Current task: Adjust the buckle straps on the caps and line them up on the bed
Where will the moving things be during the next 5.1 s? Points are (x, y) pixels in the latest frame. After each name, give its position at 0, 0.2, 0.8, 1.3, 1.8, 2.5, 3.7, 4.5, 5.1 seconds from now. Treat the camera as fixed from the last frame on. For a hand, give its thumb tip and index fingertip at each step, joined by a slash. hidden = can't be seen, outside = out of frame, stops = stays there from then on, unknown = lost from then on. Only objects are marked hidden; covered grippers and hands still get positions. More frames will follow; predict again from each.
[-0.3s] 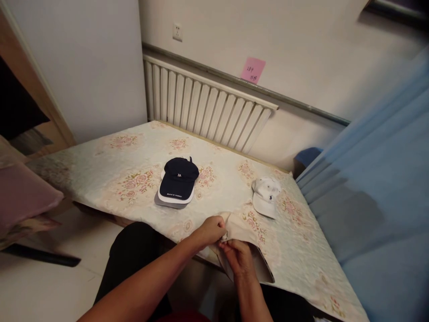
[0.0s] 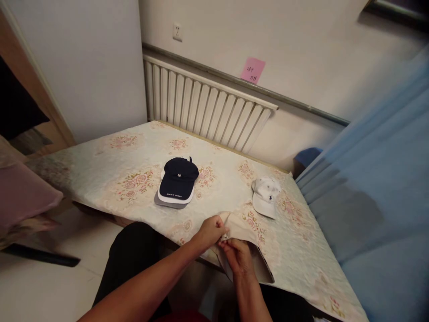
beige baseball cap: (240, 241) (240, 240) (241, 239) (241, 238) (239, 238) (238, 243) (225, 234) (226, 238) (218, 246)
left hand: (227, 229)/(223, 229) (225, 228)/(222, 230) (223, 233)/(228, 223) (223, 233)/(228, 222) (211, 229)/(212, 215) (206, 223)/(207, 225) (242, 284)/(245, 249) (226, 257)/(237, 248) (208, 209)/(210, 213)
right hand: (228, 241)/(233, 231) (230, 238)/(236, 230) (228, 232)/(234, 223) (231, 228)/(230, 228) (232, 223)/(233, 225) (263, 269)/(265, 271) (266, 236)/(261, 239) (251, 247)/(248, 241) (247, 255)/(242, 251)

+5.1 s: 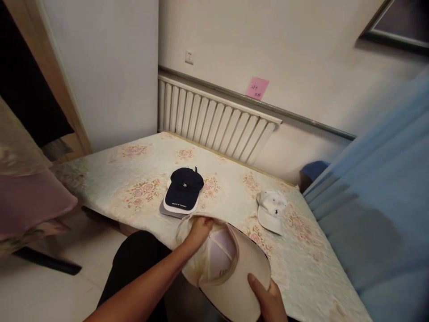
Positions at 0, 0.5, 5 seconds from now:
left hand: (213, 221)/(215, 225) (211, 231)/(213, 238) unknown

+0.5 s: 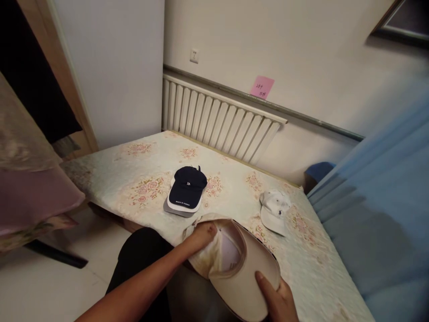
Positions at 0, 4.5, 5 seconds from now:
beige baseball cap: (229, 258) hidden (245, 189)

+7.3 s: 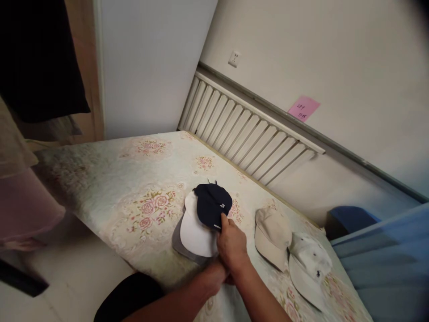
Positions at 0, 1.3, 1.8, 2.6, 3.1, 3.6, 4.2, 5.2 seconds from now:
navy baseball cap: (213, 205) (279, 278) (272, 292) (268, 292) (272, 291) (272, 294) (265, 294) (262, 291)
left hand: (235, 252)/(241, 263) (241, 242)/(240, 242) (235, 249)/(235, 237) (247, 263)/(244, 257) (247, 251)/(245, 256) (242, 242)/(242, 242) (254, 273)/(250, 275) (252, 269)/(247, 274)

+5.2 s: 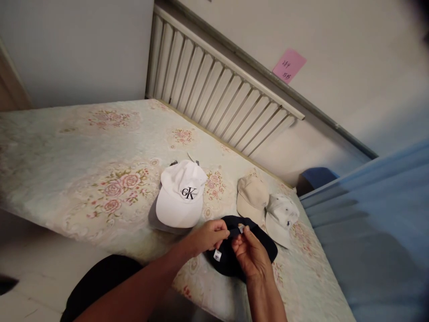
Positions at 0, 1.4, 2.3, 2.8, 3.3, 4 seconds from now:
right hand: (243, 227)/(245, 228) (237, 226)/(236, 226) (238, 225)/(236, 225) (235, 228)/(235, 224) (232, 231)/(233, 226) (231, 232)/(231, 226)

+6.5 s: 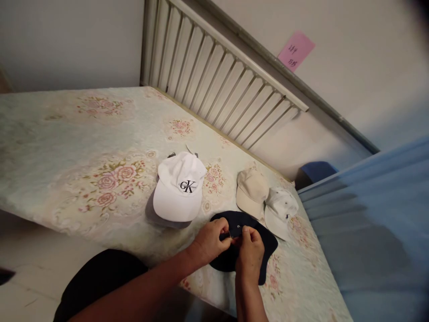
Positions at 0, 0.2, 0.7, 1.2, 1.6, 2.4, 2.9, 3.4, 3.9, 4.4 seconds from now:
navy baseball cap: (241, 242) (241, 242) (241, 243) (240, 242) (241, 245) (241, 261) (247, 270) (242, 270) (243, 270) (243, 273)
left hand: (227, 238)/(226, 236) (232, 237)/(229, 231) (232, 235)/(226, 231) (230, 234)/(228, 228) (228, 240)/(225, 235) (226, 273)/(221, 267) (232, 281)/(223, 269) (220, 279)/(219, 281) (226, 272)/(222, 271) (227, 276)/(224, 277)
right hand: (245, 226)/(242, 229) (245, 225)/(242, 229) (244, 225)/(240, 229) (244, 227)/(245, 221) (246, 231)/(251, 222) (232, 256)/(234, 243) (250, 261)/(245, 247) (245, 263)/(240, 248) (238, 270)/(232, 249) (234, 270)/(230, 249)

